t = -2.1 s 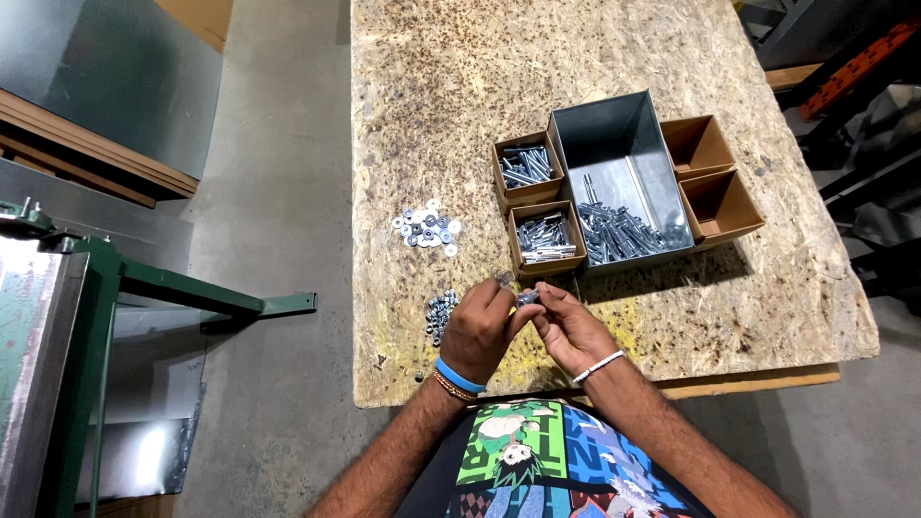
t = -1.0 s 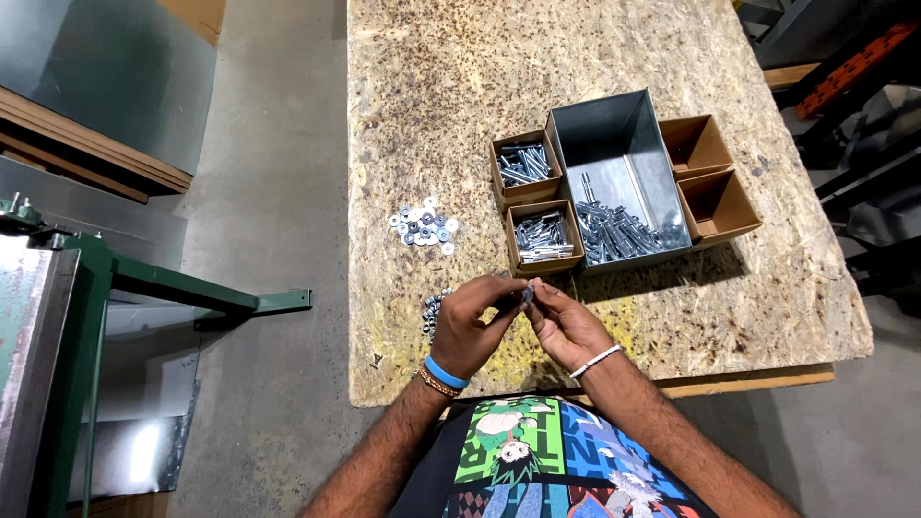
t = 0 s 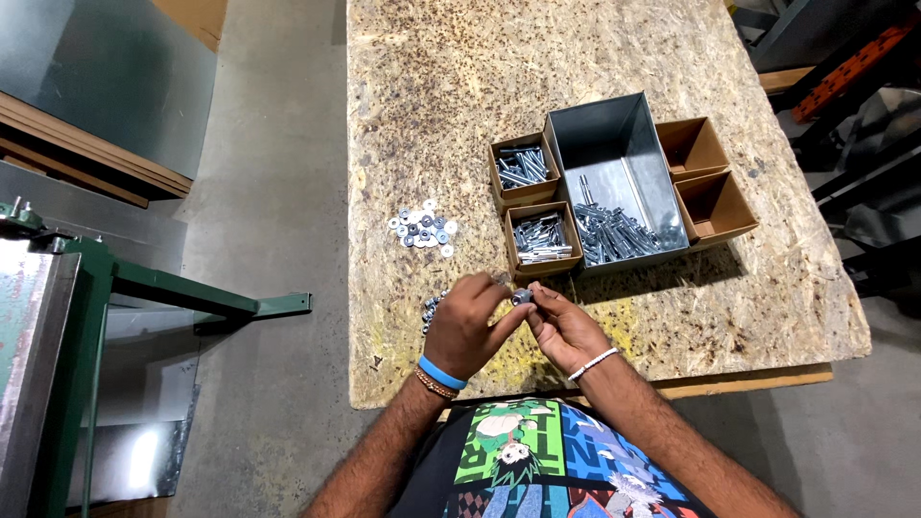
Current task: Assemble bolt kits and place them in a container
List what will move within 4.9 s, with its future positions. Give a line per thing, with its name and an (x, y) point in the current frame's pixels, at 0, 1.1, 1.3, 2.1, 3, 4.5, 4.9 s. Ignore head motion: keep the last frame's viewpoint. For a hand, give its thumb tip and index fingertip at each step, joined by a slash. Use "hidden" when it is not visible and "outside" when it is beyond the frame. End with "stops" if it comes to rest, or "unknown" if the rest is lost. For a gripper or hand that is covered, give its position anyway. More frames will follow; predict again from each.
steel anchor bolt with washer: (522, 296) (526, 298) (529, 295) (578, 270) (628, 242) hidden hidden
left hand: (527, 306)/(512, 297) (527, 305)/(519, 292) (518, 302)/(524, 294) (526, 297)/(529, 282) (558, 259)/(562, 252) (528, 169)/(528, 168) (513, 170)/(509, 167)
right hand: (537, 289)/(536, 289) (540, 291)/(539, 291) (540, 288)/(538, 288) (585, 250)/(597, 251) (609, 250)/(618, 235) (581, 253)/(589, 233) (574, 253)/(581, 230)

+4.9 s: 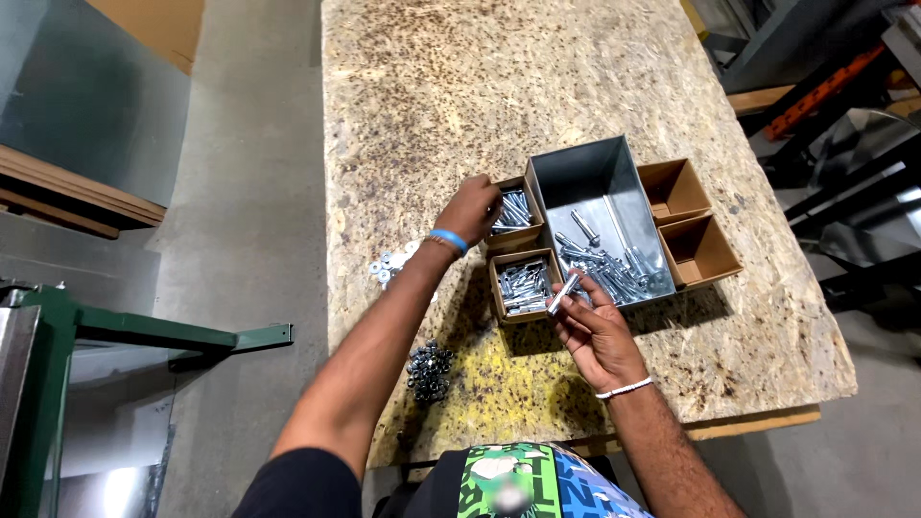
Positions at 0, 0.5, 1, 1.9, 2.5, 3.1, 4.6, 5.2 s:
steel anchor sleeve: (564, 291) (527, 311) (511, 322) (465, 365) (511, 358) (501, 367) (513, 369) (503, 375)
threaded steel bolt: hidden (448, 274) (468, 349) (458, 361) hidden hidden hidden hidden
left hand: (500, 209)/(496, 205) (427, 259)/(435, 258) (468, 353)/(476, 338) (434, 329)/(470, 341) (443, 297)/(427, 292) (504, 351)/(498, 342) (462, 379)/(455, 368) (489, 375)/(488, 361)
right hand: (566, 301)/(572, 275) (530, 320)/(533, 288) (512, 331)/(522, 300) (467, 379)/(462, 360) (494, 378)/(499, 354) (495, 384)/(496, 362) stops

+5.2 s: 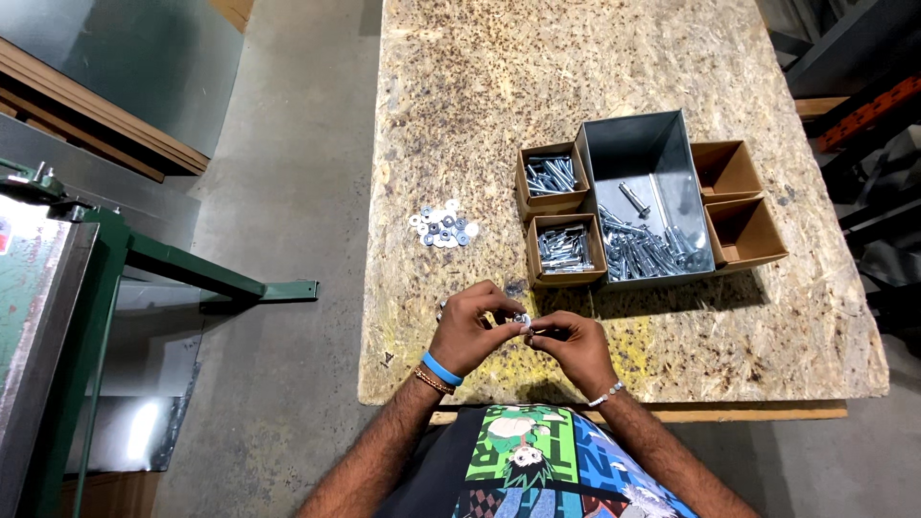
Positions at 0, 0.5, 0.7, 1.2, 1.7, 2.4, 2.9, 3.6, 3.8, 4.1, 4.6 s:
steel anchor sleeve: (530, 331) (530, 334) (530, 335) (530, 329) (531, 327) (533, 328) (523, 311) (550, 300) hidden hidden hidden
left hand: (521, 321)/(521, 307) (525, 327)/(518, 313) (520, 325)/(525, 315) (521, 316)/(519, 313) (509, 312)/(515, 314) (524, 315)/(513, 299) (497, 289)/(493, 291) (532, 277)/(535, 277) (527, 265)/(527, 262) (539, 267)/(538, 269) (508, 270)/(508, 271)
right hand: (526, 340)/(527, 322) (527, 341)/(525, 323) (526, 342)/(526, 323) (525, 339)/(526, 320) (527, 335)/(526, 317) (529, 341)/(529, 319) (540, 325)/(534, 310) (570, 305)/(554, 301) (634, 261)/(627, 255) (673, 247)/(675, 241) (542, 257)/(550, 260)

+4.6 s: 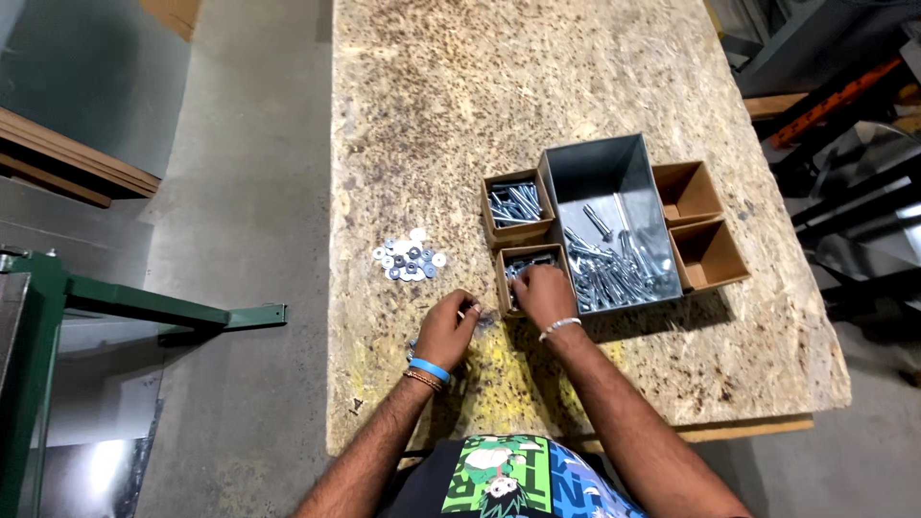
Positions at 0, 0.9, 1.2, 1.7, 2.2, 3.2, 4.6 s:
steel anchor sleeve: hidden (563, 276) (564, 282) (534, 299) (474, 327) (498, 347) (501, 361)
threaded steel bolt: hidden hidden hidden (470, 290) (440, 313) hidden hidden
left hand: (476, 305)/(477, 305) (519, 209)/(519, 211) (514, 212)/(523, 195) (472, 290)/(452, 263) (453, 315)/(429, 285) (423, 253)/(407, 251) (448, 353)/(442, 346)
right hand: (510, 285)/(519, 287) (556, 291)/(571, 265) (568, 292)/(575, 260) (531, 304)/(545, 294) (493, 329)/(517, 344) (501, 338)/(494, 326) (511, 347)/(506, 347)

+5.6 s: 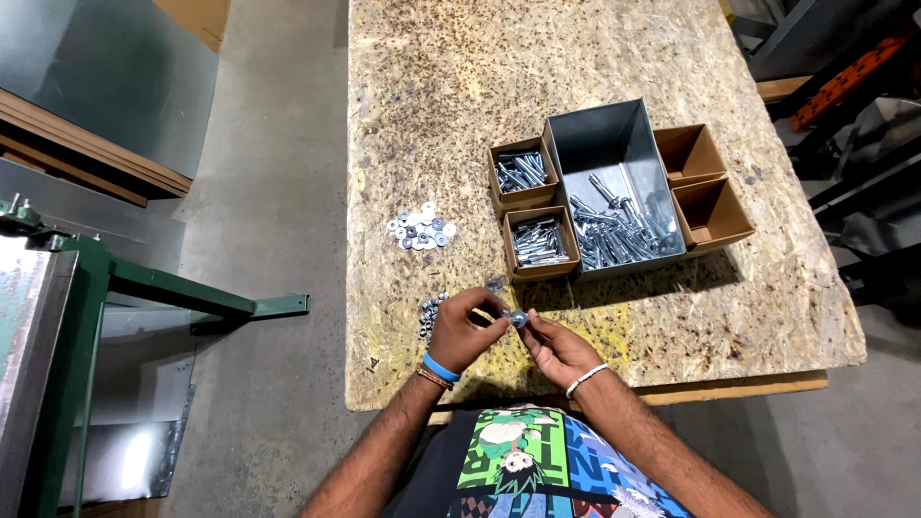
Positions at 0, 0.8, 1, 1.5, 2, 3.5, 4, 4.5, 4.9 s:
steel anchor sleeve: (522, 324) (518, 316) (518, 314) (513, 306) (513, 303) (590, 224) hidden hidden hidden
flat steel washer: (518, 318) (514, 311) (513, 308) (510, 303) (510, 301) hidden hidden hidden hidden
left hand: (507, 319)/(502, 313) (513, 314)/(511, 313) (511, 314)/(514, 316) (508, 309)/(521, 285) (491, 299)/(518, 290) (476, 289)/(484, 263) (477, 252)/(481, 230) (522, 178)/(524, 178) (510, 178)/(503, 172)
right hand: (533, 313)/(529, 315) (526, 305)/(522, 308) (525, 303)/(521, 305) (523, 297)/(519, 299) (524, 296)/(520, 298) (577, 233)/(584, 211) (536, 268)/(539, 261) (550, 235)/(556, 225) (551, 244)/(551, 229)

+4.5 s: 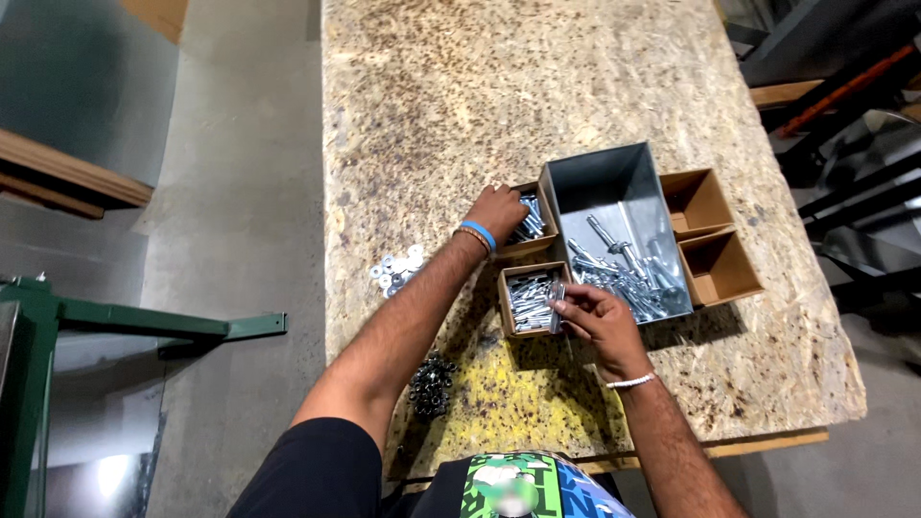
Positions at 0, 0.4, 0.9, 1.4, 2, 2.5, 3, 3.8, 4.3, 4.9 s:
steel anchor sleeve: (555, 305) (557, 322) (502, 360) (498, 370) (517, 346) (497, 369) (525, 376) (542, 373) (524, 376) (501, 373)
threaded steel bolt: hidden hidden (475, 303) (496, 343) hidden hidden hidden hidden hidden hidden
flat steel washer: hidden hidden hidden hidden hidden (493, 377) (514, 364) (536, 366) hidden hidden
left hand: (516, 214)/(519, 214) (506, 221)/(498, 214) (488, 322)/(470, 272) (440, 316)/(446, 315) (422, 290)/(415, 288) (498, 375)/(493, 365) (455, 366)/(446, 357) (555, 405)/(548, 397) (512, 396)/(524, 393) (484, 404)/(504, 382)
right hand: (554, 302)/(559, 287) (556, 319)/(555, 295) (499, 359)/(494, 322) (497, 359)/(492, 331) (527, 341)/(522, 342) (500, 357)/(500, 358) (524, 364)/(523, 362) (553, 356)/(552, 361) (531, 351)/(531, 356) (515, 349)/(515, 353)

